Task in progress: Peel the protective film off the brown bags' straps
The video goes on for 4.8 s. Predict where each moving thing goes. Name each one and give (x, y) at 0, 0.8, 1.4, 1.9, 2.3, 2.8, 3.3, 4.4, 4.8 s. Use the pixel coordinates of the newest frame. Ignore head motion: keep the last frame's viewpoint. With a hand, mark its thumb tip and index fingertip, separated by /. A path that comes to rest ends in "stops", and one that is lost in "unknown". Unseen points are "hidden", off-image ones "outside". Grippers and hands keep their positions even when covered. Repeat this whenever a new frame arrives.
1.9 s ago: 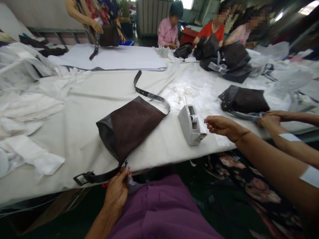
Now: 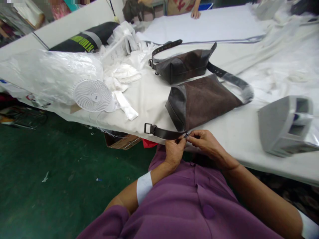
brown suede bag with black strap: (202, 102) (205, 101) (205, 102) (205, 103) (207, 102) (206, 103) (203, 102) (210, 101) (212, 102)
small translucent film piece: (188, 146) (190, 147) (190, 147) (192, 155) (194, 155) (193, 156) (199, 155) (207, 153) (207, 157)
left hand: (187, 138)/(187, 141) (189, 137)/(186, 139) (189, 137)/(184, 137) (194, 140)/(190, 142) (197, 140)/(191, 141) (197, 141)/(193, 143) (181, 140)/(182, 147) (199, 144)/(194, 148) (205, 137)/(203, 140)
right hand: (187, 138)/(190, 142) (188, 138)/(192, 143) (195, 142)/(193, 135) (193, 141)/(194, 138) (197, 135)/(197, 136) (193, 142)/(192, 146) (194, 141)/(193, 142) (198, 142)/(199, 143) (199, 143)/(200, 147)

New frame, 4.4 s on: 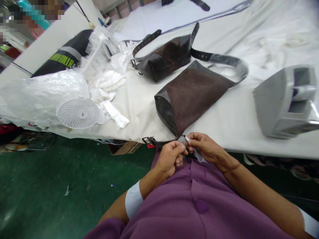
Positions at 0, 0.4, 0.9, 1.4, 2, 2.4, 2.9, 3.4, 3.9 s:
brown suede bag with black strap: (191, 96) (195, 95) (198, 96) (198, 96) (197, 96) (197, 96) (194, 95) stops
small translucent film piece: (196, 153) (199, 156) (202, 155) (205, 154) (196, 144) (201, 149) (209, 156) stops
left hand: (186, 145)/(183, 149) (192, 136)/(193, 139) (185, 146)/(192, 144) (191, 143)/(196, 143) (195, 141)/(198, 140) (200, 140)/(197, 139) (187, 140)/(196, 136) (191, 138)/(198, 134) (192, 137)/(195, 137)
right hand: (186, 142)/(189, 142) (189, 141)/(192, 145) (192, 142)/(196, 144) (195, 141)/(200, 145) (197, 143)/(199, 145) (203, 141)/(205, 145) (195, 141)/(199, 139) (194, 141)/(198, 135) (196, 139)/(199, 135)

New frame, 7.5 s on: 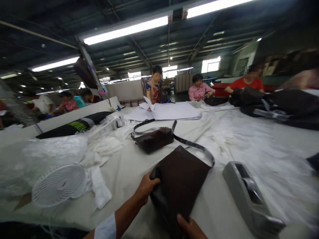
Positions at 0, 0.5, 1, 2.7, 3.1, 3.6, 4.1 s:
brown suede bag with black strap: (179, 186) (203, 128) (211, 107) stops
brown suede bag with black strap: (155, 139) (158, 138) (160, 138) hidden (166, 179) stops
small translucent film piece: hidden hidden hidden hidden hidden (207, 234) outside
left hand: (161, 178)/(162, 171) (156, 138)/(155, 130) (154, 152)/(156, 150) (130, 238)/(145, 232) outside (197, 213)/(198, 219) (184, 216)/(183, 217)

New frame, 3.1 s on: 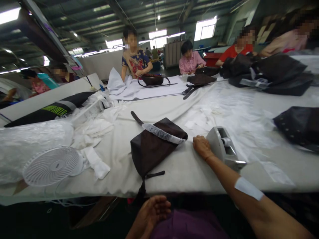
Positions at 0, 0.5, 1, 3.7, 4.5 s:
small translucent film piece: hidden (191, 179) (185, 185) (181, 182) (179, 178)
left hand: (153, 196)/(162, 197) (184, 168)/(185, 171) (173, 171)/(173, 172) (180, 187)/(178, 186) (177, 182)/(173, 181)
right hand: (195, 142)/(193, 144) (197, 183)/(200, 185) (195, 192)/(198, 194) (187, 181)/(188, 184) (208, 107)/(211, 102)

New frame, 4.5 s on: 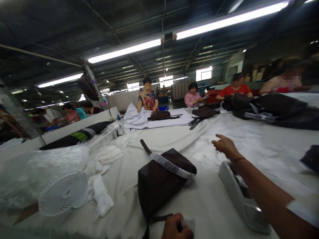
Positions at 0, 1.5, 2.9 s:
small translucent film piece: (188, 226) (172, 206) (173, 211)
left hand: (186, 231)/(182, 230) (177, 213)/(169, 219) (178, 215)/(171, 221)
right hand: (211, 142)/(213, 136) (176, 210)/(174, 207) (175, 212)/(174, 210)

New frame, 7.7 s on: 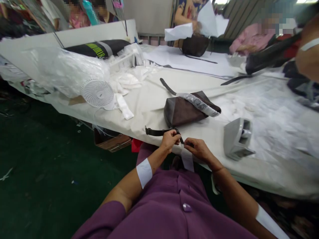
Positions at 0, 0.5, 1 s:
small translucent film piece: (187, 159) (183, 153) (185, 151)
right hand: (185, 147)/(185, 147) (184, 144)/(184, 145) (180, 137)/(182, 140)

